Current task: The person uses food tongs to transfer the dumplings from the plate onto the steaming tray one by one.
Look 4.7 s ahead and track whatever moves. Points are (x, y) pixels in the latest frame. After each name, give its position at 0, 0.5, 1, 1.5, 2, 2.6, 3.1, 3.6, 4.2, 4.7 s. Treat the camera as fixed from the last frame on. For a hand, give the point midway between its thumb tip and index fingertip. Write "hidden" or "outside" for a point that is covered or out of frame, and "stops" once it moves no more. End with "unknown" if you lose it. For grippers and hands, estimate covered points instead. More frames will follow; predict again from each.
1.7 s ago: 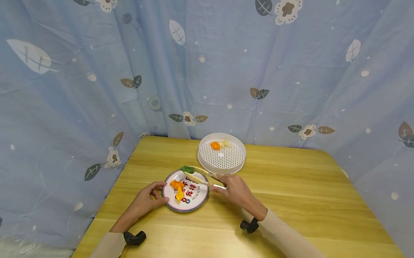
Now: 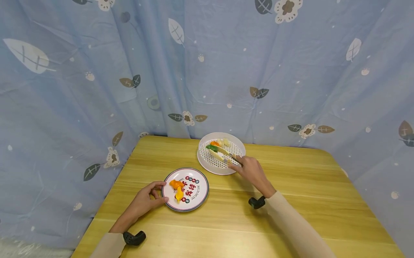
food tongs with cream tips: (227, 158) (224, 155) (224, 153) (224, 154) (223, 157) (216, 173) (208, 190) (205, 201) stops
right hand: (229, 162) (226, 161) (225, 160) (226, 159) (225, 160) (218, 177) (211, 195) (207, 206) stops

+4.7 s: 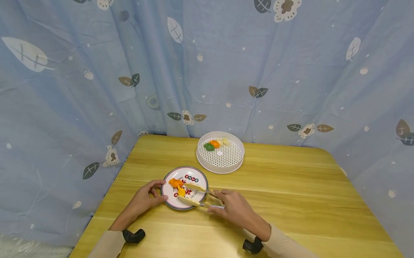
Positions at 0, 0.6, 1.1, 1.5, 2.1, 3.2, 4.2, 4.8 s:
food tongs with cream tips: (204, 199) (203, 199) (207, 195) (209, 191) (213, 181) (224, 159) stops
yellow dumpling: (181, 191) (182, 192) (184, 186) (187, 180) (192, 170) (209, 149) (207, 152) (207, 156)
right hand: (208, 203) (207, 203) (210, 200) (212, 195) (217, 187) (226, 164) (225, 168) (225, 160)

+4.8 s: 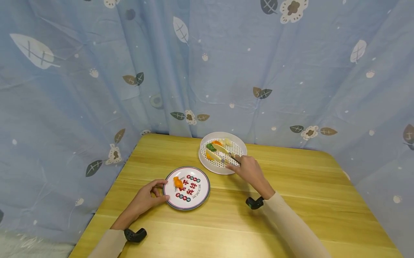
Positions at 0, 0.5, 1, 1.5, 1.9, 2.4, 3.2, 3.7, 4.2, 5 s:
food tongs with cream tips: (226, 157) (222, 166) (212, 176) (206, 186) (200, 191) (197, 193) (197, 192) (201, 190) (208, 186) (224, 169)
orange dumpling: (179, 183) (179, 183) (179, 183) (179, 183) (179, 183) (179, 183) (179, 183) (183, 179) (188, 174) (208, 157)
right hand: (228, 161) (222, 169) (215, 183) (208, 191) (204, 197) (201, 196) (200, 196) (204, 194) (209, 189) (226, 176)

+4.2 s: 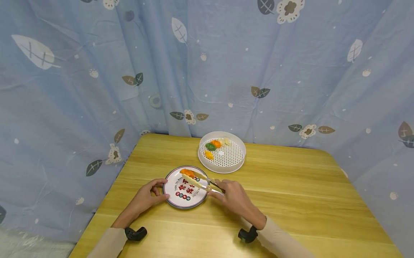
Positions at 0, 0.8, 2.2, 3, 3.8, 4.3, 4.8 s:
food tongs with cream tips: (207, 184) (223, 168) (230, 158) (232, 157) (228, 170) (221, 185) (218, 191)
orange dumpling: (188, 173) (207, 156) (219, 152) stops
right hand: (209, 188) (225, 174) (237, 168) (236, 162) (230, 178) (226, 192) (223, 194)

